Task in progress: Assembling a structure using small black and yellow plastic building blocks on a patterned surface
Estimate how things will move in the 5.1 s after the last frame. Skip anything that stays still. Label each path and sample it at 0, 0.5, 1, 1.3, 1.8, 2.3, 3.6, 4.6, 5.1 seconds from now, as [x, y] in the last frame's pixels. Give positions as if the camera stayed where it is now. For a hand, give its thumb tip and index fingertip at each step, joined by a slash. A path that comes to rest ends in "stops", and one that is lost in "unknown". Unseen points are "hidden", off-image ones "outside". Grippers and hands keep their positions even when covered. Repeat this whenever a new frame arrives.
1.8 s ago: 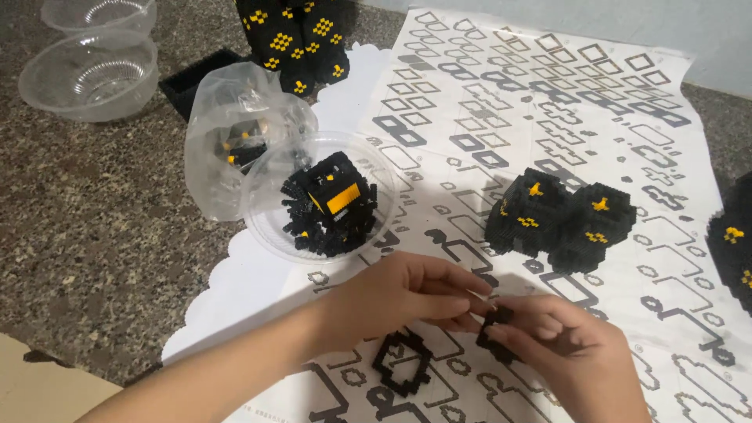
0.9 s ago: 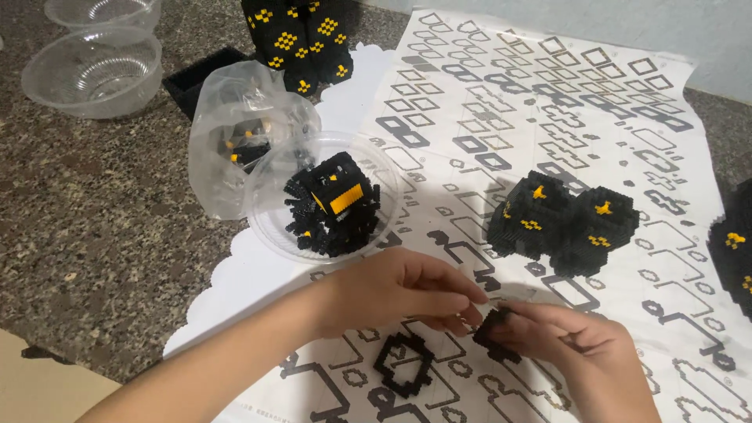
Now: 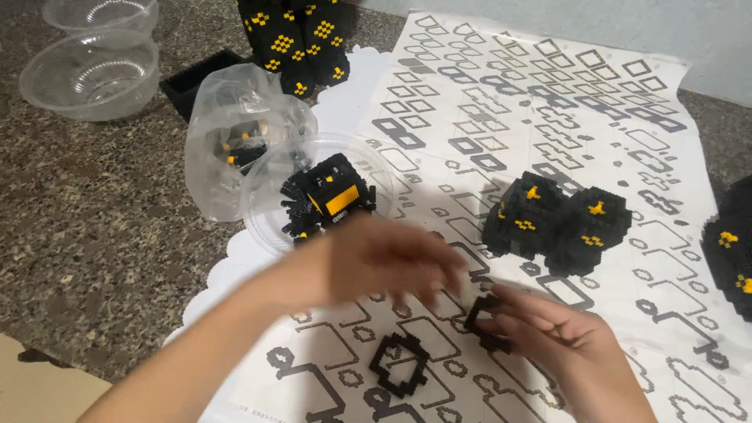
black brick ring under construction: [488, 323] [451, 316] [449, 326] [481, 322] [502, 313] [495, 321] stops
tiny black brick: hidden hidden hidden [367, 204] [465, 286] hidden hidden hidden hidden
left hand: [437, 282]/[461, 281] [326, 224]/[351, 225] [358, 217]/[331, 231] [395, 206]/[392, 210] [472, 302]/[478, 274] [477, 301]/[479, 286] [474, 308]/[482, 295] [471, 306]/[480, 303] [469, 306]/[476, 302]
right hand: [502, 321]/[485, 285] [486, 327]/[473, 303] [462, 365]/[446, 357] [488, 335]/[507, 312] [482, 332]/[491, 315] [483, 340]/[480, 306] [481, 339]/[486, 303] [476, 345]/[482, 303] [474, 345]/[482, 306]

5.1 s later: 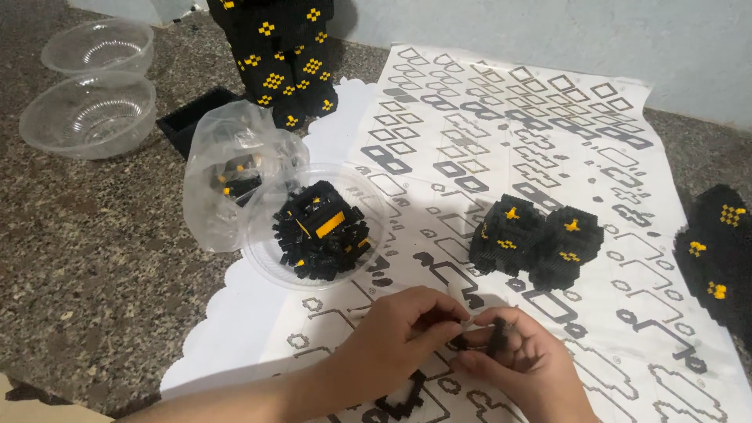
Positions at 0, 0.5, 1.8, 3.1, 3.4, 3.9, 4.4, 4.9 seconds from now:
black brick ring under construction: [483, 338] [483, 337] [484, 339] [457, 352] [458, 355] [455, 357] stops
small white plastic hammer: hidden hidden hidden [468, 308] [455, 324] [473, 333] [463, 340] [478, 331]
left hand: [457, 325]/[464, 320] [455, 322]/[463, 316] [457, 333]/[470, 314] [448, 314]/[464, 301] [425, 331]/[458, 321] [445, 337]/[468, 323] [434, 341]/[457, 335] [457, 336]/[478, 320]
right hand: [466, 362]/[471, 324] [468, 357]/[472, 323] [471, 360]/[477, 318] [465, 382]/[478, 327] [469, 381]/[479, 328] [467, 379]/[479, 319] [466, 380]/[487, 345] [466, 381]/[478, 339]

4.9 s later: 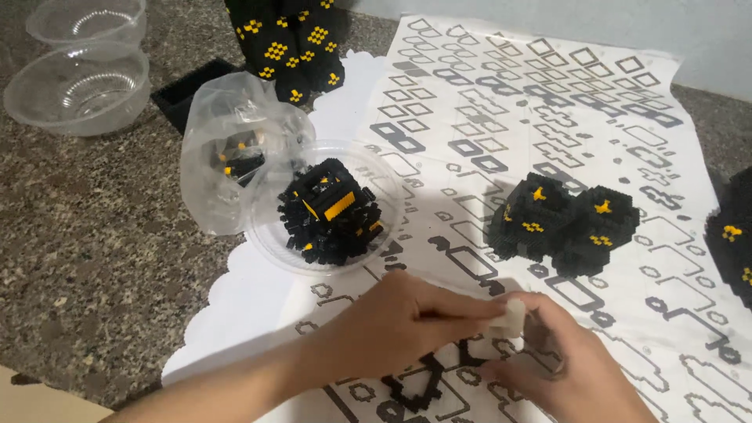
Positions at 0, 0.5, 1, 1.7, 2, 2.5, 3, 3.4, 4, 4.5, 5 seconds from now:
black brick ring under construction: [472, 351] [474, 351] [470, 348] [472, 348] [472, 347] [482, 338] [479, 345] stops
small white plastic hammer: [501, 320] [489, 320] [492, 316] [485, 317] [487, 313] [462, 269] [478, 273] stops
thin black brick: hidden hidden hidden hidden hidden hidden hidden hidden hidden [504, 322] [527, 298]
left hand: [484, 326]/[506, 309] [485, 325]/[514, 321] [471, 317]/[498, 303] [474, 322]/[488, 310] [479, 317]/[502, 305] [445, 282]/[479, 273] [317, 242]/[352, 233] [337, 235]/[363, 241] [451, 266]/[458, 255] [493, 331]/[511, 315] [492, 372]/[484, 318]
right hand: [485, 372]/[499, 328] [486, 373]/[493, 310] [485, 365]/[488, 313] [483, 369]/[489, 305] [489, 370]/[498, 297] [482, 369]/[495, 296] [478, 368]/[478, 310] [481, 366]/[485, 310] [484, 364]/[488, 312] [519, 335]/[508, 308] [527, 312]/[520, 294]

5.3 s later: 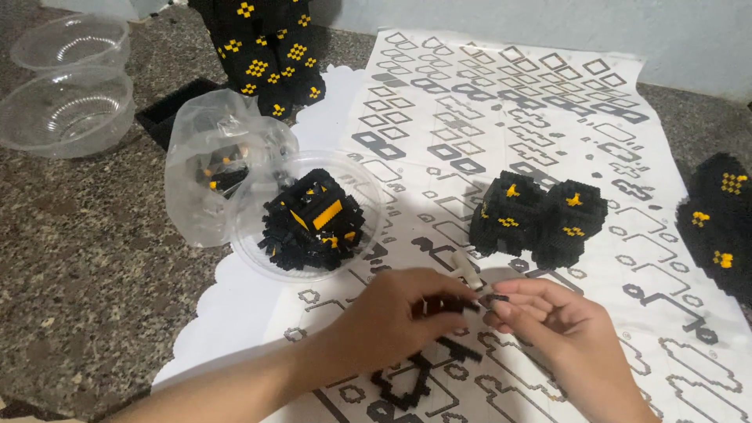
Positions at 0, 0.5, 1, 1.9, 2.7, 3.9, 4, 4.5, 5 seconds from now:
black brick ring under construction: [456, 329] [458, 314] [462, 329] [462, 338] stops
left hand: [464, 323]/[474, 296] [460, 296]/[473, 281] [461, 305]/[468, 300] [462, 311]/[465, 308] [458, 308]/[461, 308] [453, 309]/[458, 314] [454, 309]/[456, 309] [456, 311]/[465, 311] [459, 312]/[462, 311]
right hand: [501, 311]/[492, 290] [499, 315]/[486, 294] [493, 326]/[482, 298] [495, 330]/[484, 298] [496, 328]/[485, 299] [492, 333]/[483, 302] stops

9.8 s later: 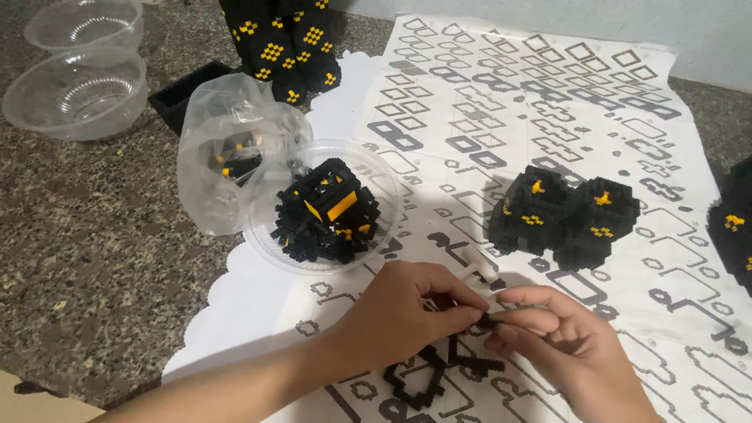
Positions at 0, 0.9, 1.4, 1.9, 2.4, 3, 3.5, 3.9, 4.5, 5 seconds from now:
black brick ring under construction: [475, 344] [474, 335] [483, 334] [483, 336] [483, 333] [493, 334] [497, 332] [506, 321] [476, 315] [507, 313]
small white plastic hammer: [475, 266] [470, 258] [497, 302] [492, 306] [508, 296] [494, 298] [482, 261] hidden hidden hidden
left hand: [475, 311]/[485, 307] [417, 285]/[464, 258] [470, 307]/[490, 292] [459, 315]/[495, 297] [472, 310]/[503, 286] [451, 315]/[482, 292] [450, 279]/[472, 252] [488, 332]/[515, 293] [488, 342]/[507, 301] [498, 338]/[523, 299]
right hand: [507, 331]/[498, 297] [490, 359]/[486, 302] [491, 382]/[497, 287] [498, 367]/[496, 281] [498, 362]/[496, 292] [504, 368]/[501, 291] [522, 340]/[498, 293] [538, 298]/[516, 314] [519, 325]/[500, 316] [554, 308]/[539, 304]

